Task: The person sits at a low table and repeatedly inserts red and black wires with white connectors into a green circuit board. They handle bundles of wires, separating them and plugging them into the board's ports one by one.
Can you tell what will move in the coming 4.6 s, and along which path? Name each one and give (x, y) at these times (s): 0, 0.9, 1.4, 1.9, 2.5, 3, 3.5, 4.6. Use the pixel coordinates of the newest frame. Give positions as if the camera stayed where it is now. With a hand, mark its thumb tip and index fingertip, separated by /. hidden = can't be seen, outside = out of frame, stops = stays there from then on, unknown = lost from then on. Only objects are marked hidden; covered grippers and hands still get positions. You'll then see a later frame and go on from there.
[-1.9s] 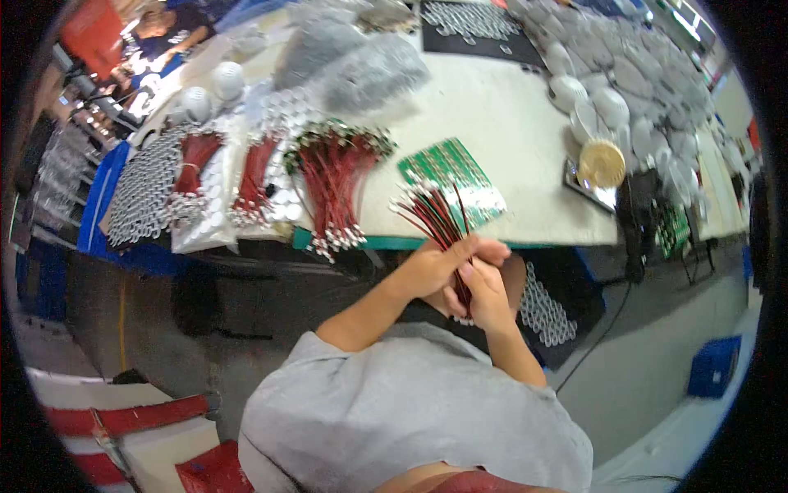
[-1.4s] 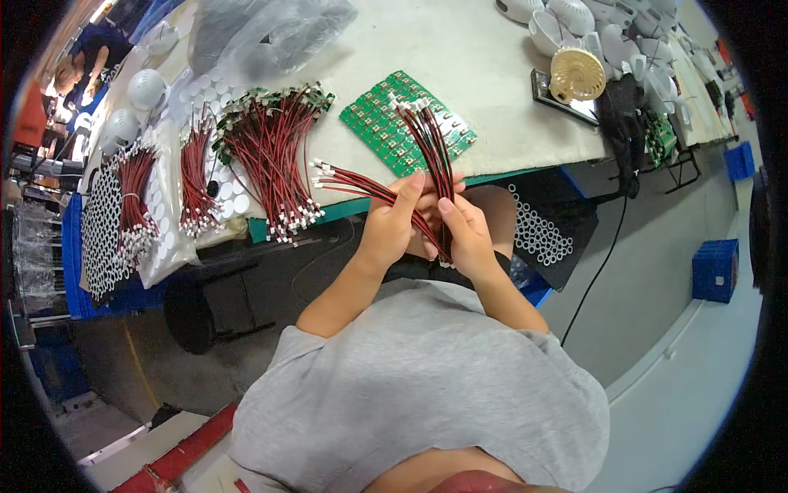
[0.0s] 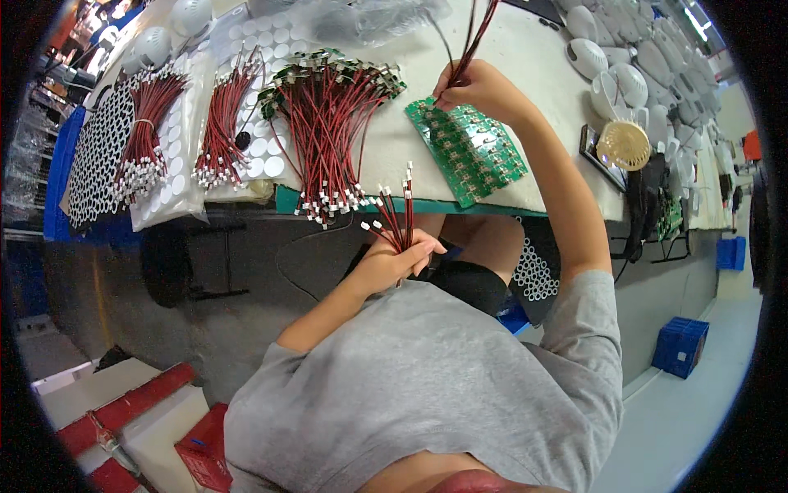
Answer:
red and black wire bundle: (465, 59) (437, 61) (418, 66) (423, 68) (431, 69) (415, 83) (418, 76) (458, 75)
left hand: (430, 244)/(440, 254) (426, 246)/(435, 256) (431, 251)/(438, 262) (433, 251)/(440, 265) (434, 253)/(439, 266) (432, 257)/(439, 270) (425, 255)/(433, 265) (423, 250)/(432, 261)
right hand: (443, 95)/(441, 94) (431, 100)/(434, 99) (423, 100)/(430, 94) (424, 97)/(434, 95) (426, 98)/(437, 98) (427, 104)/(434, 103) (422, 105)/(433, 102) (448, 107)/(447, 104)

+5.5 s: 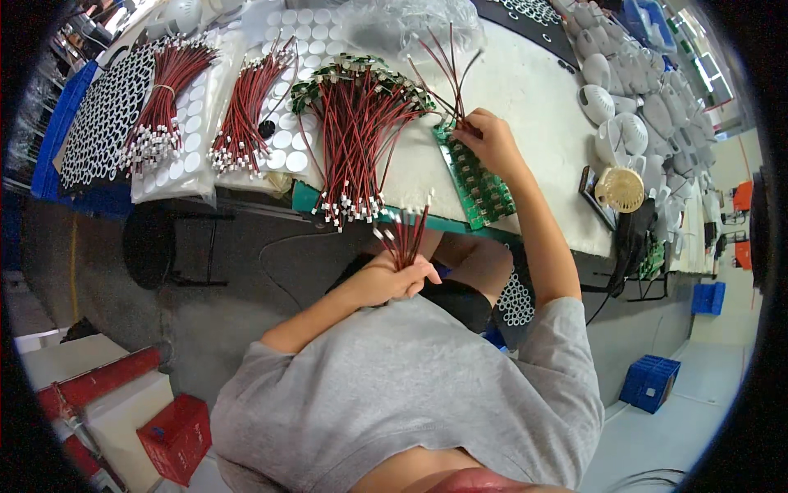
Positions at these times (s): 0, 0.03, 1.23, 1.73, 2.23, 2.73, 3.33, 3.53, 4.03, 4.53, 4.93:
red and black wire bundle: (458, 104) (458, 104) (478, 122) (467, 123) (476, 131) (472, 136) (476, 136) (479, 136) (470, 136) (463, 139) (463, 146)
red and black wire bundle: (404, 253) (400, 247) (322, 219) (325, 218) (331, 213) (334, 217) (328, 226) (330, 226) (329, 223) (333, 223) (337, 220)
left hand: (429, 264)/(434, 283) (424, 259)/(430, 280) (331, 188)/(356, 227) (336, 192)/(353, 238) (341, 192)/(357, 238) (343, 190)/(360, 241) (336, 201)/(354, 245) (338, 199)/(354, 247) (340, 198)/(355, 246) (343, 197)/(358, 246) (348, 199)/(362, 244)
right hand: (458, 135)/(461, 128) (458, 135)/(461, 129) (467, 142)/(466, 140) (461, 143)/(464, 138) (466, 146)/(469, 141) (468, 145)/(468, 138) (469, 151)/(471, 148) (467, 152)/(470, 147) (468, 153)/(465, 146) (465, 153)/(466, 145) (467, 158)/(472, 150)

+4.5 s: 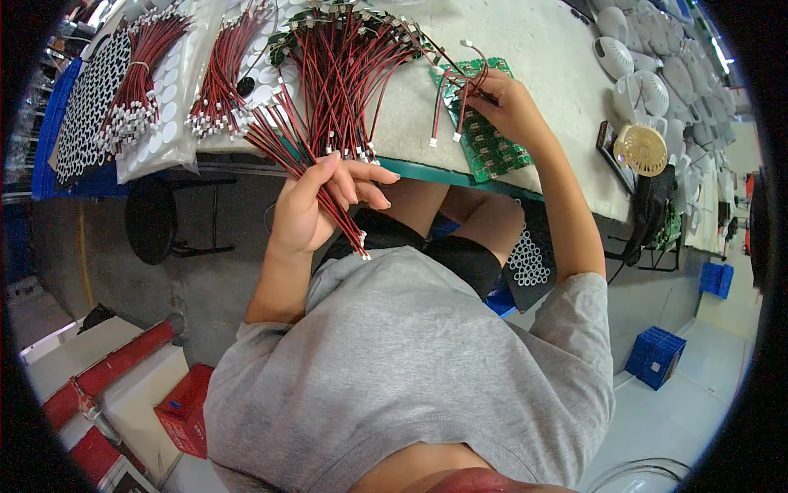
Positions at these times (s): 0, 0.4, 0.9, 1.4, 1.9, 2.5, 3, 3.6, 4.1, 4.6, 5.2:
red and black wire bundle: (465, 84) (466, 91) (472, 82) (481, 75) (475, 85) (484, 86) (486, 85) (479, 84) (455, 103) (463, 96) (462, 97)
left hand: (325, 150)/(344, 205) (330, 152)/(349, 201) (317, 158)/(339, 210) (325, 158)/(345, 210) (327, 154)/(348, 207) (321, 164)/(342, 216) (328, 167)/(351, 217) stops
right hand: (468, 99)/(470, 91) (470, 105)/(476, 96) (477, 99)/(491, 98) (479, 104)/(480, 102) (477, 110)/(485, 105) (488, 110)/(495, 107) (484, 111)/(484, 110) (479, 117)/(491, 116) (472, 124)/(481, 118) (499, 131)/(497, 130) (482, 132)/(494, 128)

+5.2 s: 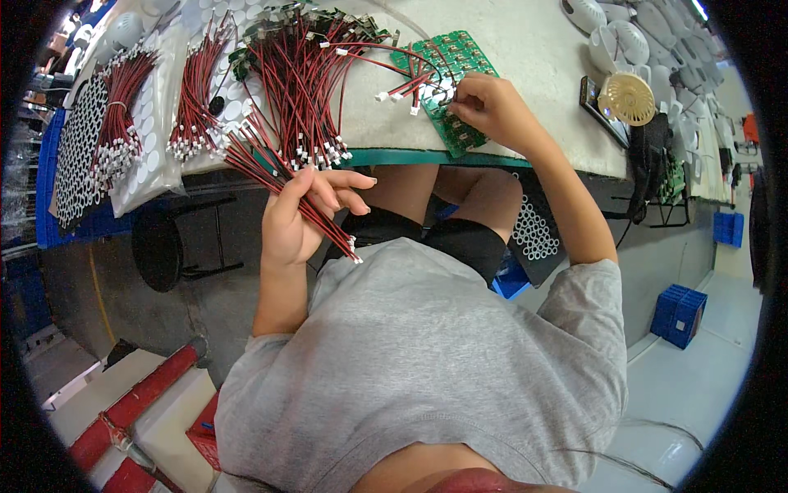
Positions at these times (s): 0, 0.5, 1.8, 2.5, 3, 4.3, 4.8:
red and black wire bundle: (292, 192) hidden (435, 186) (519, 82) (492, 81) (457, 86) (511, 88)
right hand: (454, 107)/(466, 101) (455, 110)/(460, 103) (453, 254)/(434, 211) (483, 112)/(484, 109) (467, 122)/(468, 115) (463, 120)/(469, 112) (474, 132)/(476, 127)

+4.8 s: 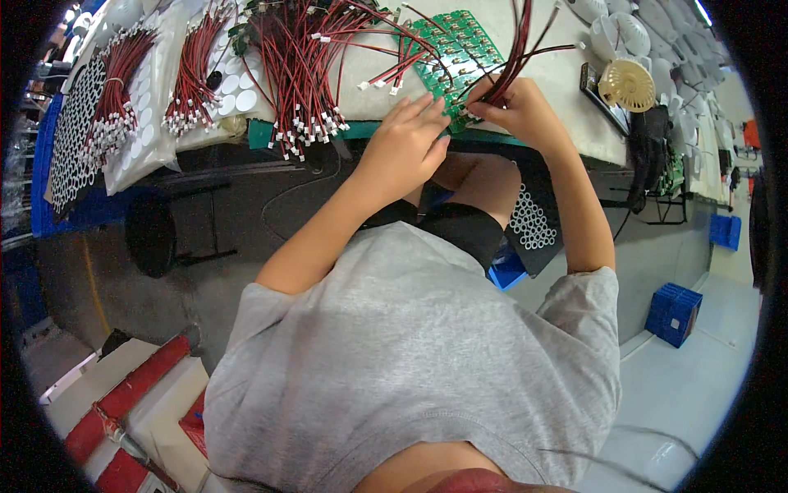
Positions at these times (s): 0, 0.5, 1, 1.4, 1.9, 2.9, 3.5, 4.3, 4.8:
red and black wire bundle: (512, 67) (475, 62) (412, 95) (448, 67) (486, 55) (406, 92) (399, 121) (390, 119) (480, 69)
green circuit board: (458, 69) (458, 69) (458, 69) (458, 69) (440, 60) (453, 62) stops
left hand: (443, 140)/(444, 120) (444, 140)/(445, 121) (432, 142)/(437, 126) (436, 127)/(436, 104) (428, 119)/(422, 96) (412, 126)/(416, 103) (414, 126)/(416, 103) (423, 120)/(421, 97) (424, 120)/(429, 100)
right hand: (474, 109)/(476, 105) (469, 107)/(474, 100) (459, 124)/(455, 111) (467, 110)/(469, 99) (471, 108)/(472, 102) (440, 117)/(440, 105) (446, 128)/(447, 116) (445, 121)/(440, 104) (493, 102)/(493, 97)

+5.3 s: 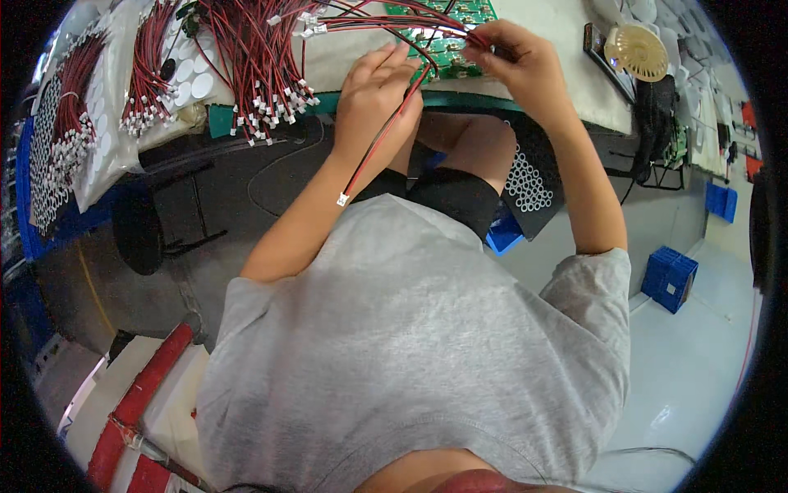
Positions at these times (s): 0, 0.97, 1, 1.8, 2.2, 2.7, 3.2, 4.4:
red and black wire bundle: (437, 27) outside outside outside outside outside outside outside
left hand: (411, 85)/(415, 59) (414, 103)/(416, 71) (415, 103)/(417, 72) (414, 95)/(418, 70) (414, 102)/(419, 73) (410, 91)/(416, 67) stops
right hand: (472, 52)/(471, 39) outside outside outside outside outside outside outside

